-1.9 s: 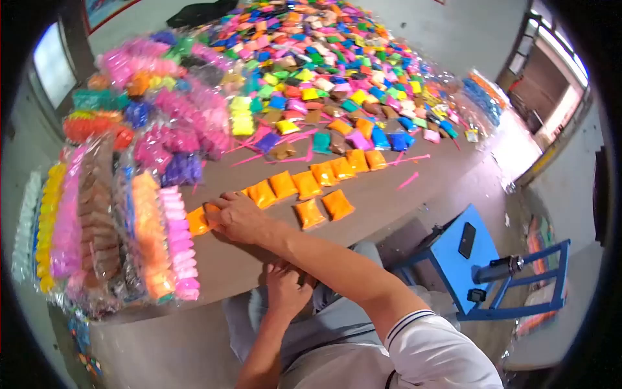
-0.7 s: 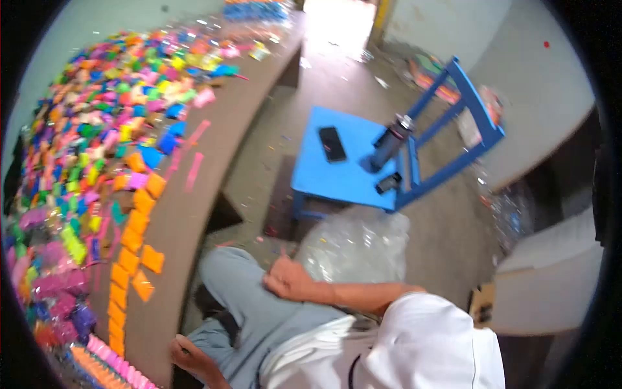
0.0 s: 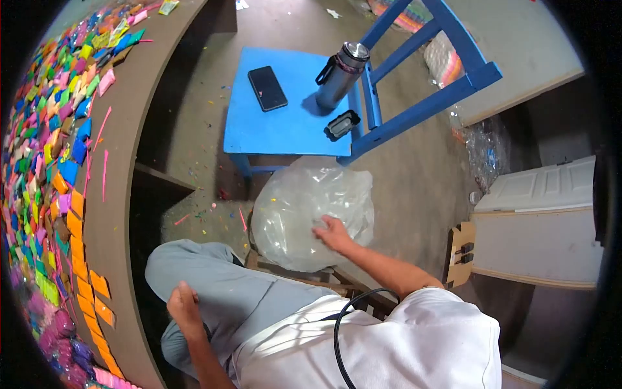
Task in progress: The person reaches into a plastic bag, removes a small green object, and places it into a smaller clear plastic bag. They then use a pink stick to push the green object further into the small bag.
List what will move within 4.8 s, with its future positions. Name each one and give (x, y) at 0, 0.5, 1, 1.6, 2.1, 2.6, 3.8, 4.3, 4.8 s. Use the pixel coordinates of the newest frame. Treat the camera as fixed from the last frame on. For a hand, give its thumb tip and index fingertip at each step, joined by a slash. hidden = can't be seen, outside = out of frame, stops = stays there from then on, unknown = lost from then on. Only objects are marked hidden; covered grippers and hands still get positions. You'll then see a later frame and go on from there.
large translucent plastic bag: (311, 212) (310, 216) (301, 213) (294, 216) (291, 217) (293, 220) (293, 224) stops
small clear plastic bag with green print: hidden hidden hidden hidden hidden hidden (331, 199) (342, 193) (367, 166)
left hand: (179, 282)/(193, 297) (238, 241)/(242, 250) (228, 250)/(231, 252) (214, 242)/(221, 242) (210, 243)/(220, 242) (212, 242)/(222, 240) (218, 245)/(226, 242) (216, 249)/(225, 252) (212, 253)/(223, 254)
right hand: (312, 228)/(315, 225) (240, 253)/(237, 228) (244, 250)/(244, 232) (256, 266)/(252, 266) (301, 203)/(299, 193) (316, 202)/(315, 191) (348, 203)/(353, 206) (378, 187)/(376, 199) (417, 158)/(402, 168)

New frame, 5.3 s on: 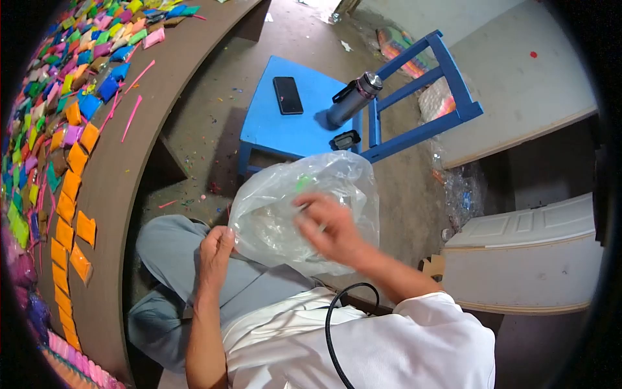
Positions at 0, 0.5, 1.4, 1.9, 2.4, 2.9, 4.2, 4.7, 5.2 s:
large translucent plastic bag: (303, 209) (311, 214) (301, 216) (270, 234) stops
small clear plastic bag with green print: (296, 199) (239, 237) (200, 243) (174, 268) (155, 295) (130, 267) (116, 305) (113, 304) (121, 306)
left hand: (230, 229)/(235, 237) (233, 262)/(234, 266) (143, 266)/(160, 280) (116, 297)/(137, 316) (102, 303)/(129, 320) (115, 315)/(146, 306) (118, 340)/(130, 323) (115, 338)/(122, 323) (120, 328)/(127, 318)
right hand: (300, 223)/(308, 223) (244, 284)/(240, 266) (329, 237)/(329, 236) (220, 245)/(220, 206) (143, 243)/(153, 233) (129, 218)/(134, 217) (131, 275)/(120, 275) (128, 265)/(119, 266) (130, 268)/(120, 270)

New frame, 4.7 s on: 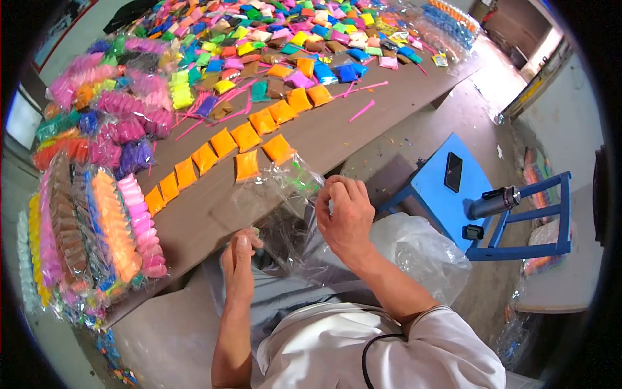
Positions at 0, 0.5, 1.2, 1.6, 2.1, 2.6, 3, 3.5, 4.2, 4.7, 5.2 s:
small clear plastic bag with green print: (280, 214) (280, 221) (291, 224) (285, 235) (292, 224) (291, 219) (300, 215) (290, 213) (278, 211) (286, 207) (288, 197)
left hand: (245, 236)/(255, 233) (251, 234)/(259, 234) (256, 218)/(268, 227) (258, 217)/(266, 238) (230, 228)/(240, 231) (241, 226)/(258, 236) (233, 221)/(242, 243) (214, 205)/(222, 226) (214, 202)/(224, 224) (232, 206)/(234, 230) (227, 203)/(231, 227)
right hand: (326, 200)/(330, 195) (327, 204)/(331, 198) (314, 151)/(321, 136) (295, 213)/(286, 188) (326, 166)/(328, 183) (338, 177)/(327, 190) (341, 150)/(340, 163) (336, 153)/(333, 159) (312, 172)/(308, 166) (323, 157)/(317, 155) (337, 135)/(335, 123)

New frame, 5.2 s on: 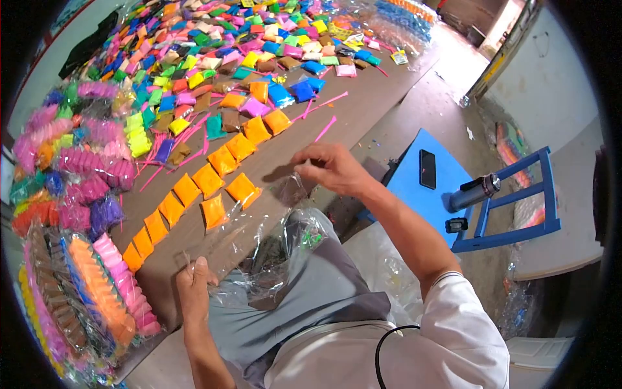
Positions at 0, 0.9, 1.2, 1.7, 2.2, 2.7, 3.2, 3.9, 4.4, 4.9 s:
right hand: (301, 168)/(297, 155) (281, 186)/(277, 186) (284, 187)/(273, 189) (283, 187)/(278, 188) (284, 184)/(275, 185) (279, 192)/(276, 187) (285, 191)/(275, 193) (310, 167)/(306, 150) (295, 191)/(287, 183) (293, 193)/(284, 188)

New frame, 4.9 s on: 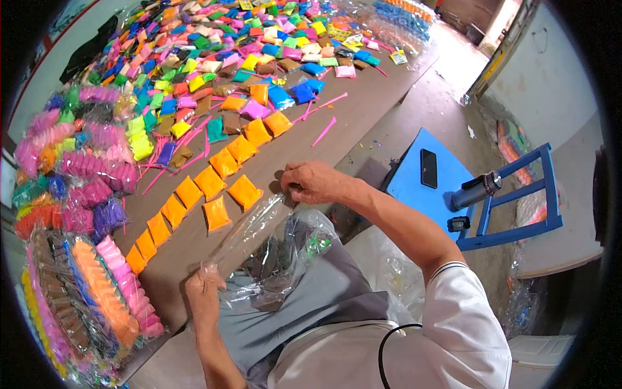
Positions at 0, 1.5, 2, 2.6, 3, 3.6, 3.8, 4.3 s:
small clear plastic bag with green print: (272, 250) (272, 251) (266, 250) (270, 252) (272, 251) (267, 253) (268, 249) (287, 259)
left hand: (211, 265)/(218, 281) (212, 267)/(220, 284) (209, 267)/(218, 283) (211, 268)/(219, 280) (216, 269)/(222, 281) (207, 270)/(215, 285) (207, 269)/(217, 282) (233, 283)/(239, 297)
right hand: (294, 194)/(285, 189) (288, 195)/(281, 189) (348, 148)/(344, 144) (288, 196)/(284, 191) (293, 187)/(283, 186) (326, 156)/(330, 159) (337, 190)/(341, 191) (326, 237)/(320, 224)

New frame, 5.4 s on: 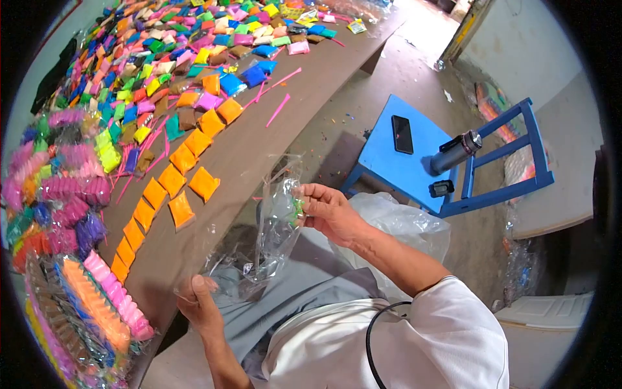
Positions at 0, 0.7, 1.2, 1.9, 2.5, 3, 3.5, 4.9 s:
small clear plastic bag with green print: (260, 235) (265, 242) (293, 226) (281, 244) (273, 240) (259, 254) (242, 249) (266, 236)
left hand: (193, 277)/(209, 288) (216, 280)/(212, 280) (242, 280)/(230, 281) (224, 278)/(237, 291) (224, 275)/(237, 289) (209, 276)/(227, 293) (209, 276)/(224, 288) (163, 291)/(179, 284)
right hand: (304, 201)/(297, 195) (302, 201)/(295, 196) (311, 206)/(311, 204) (333, 229)/(325, 211) (325, 218)/(323, 212) (317, 203)/(308, 198) (292, 204)/(280, 204) (303, 183)/(307, 194)

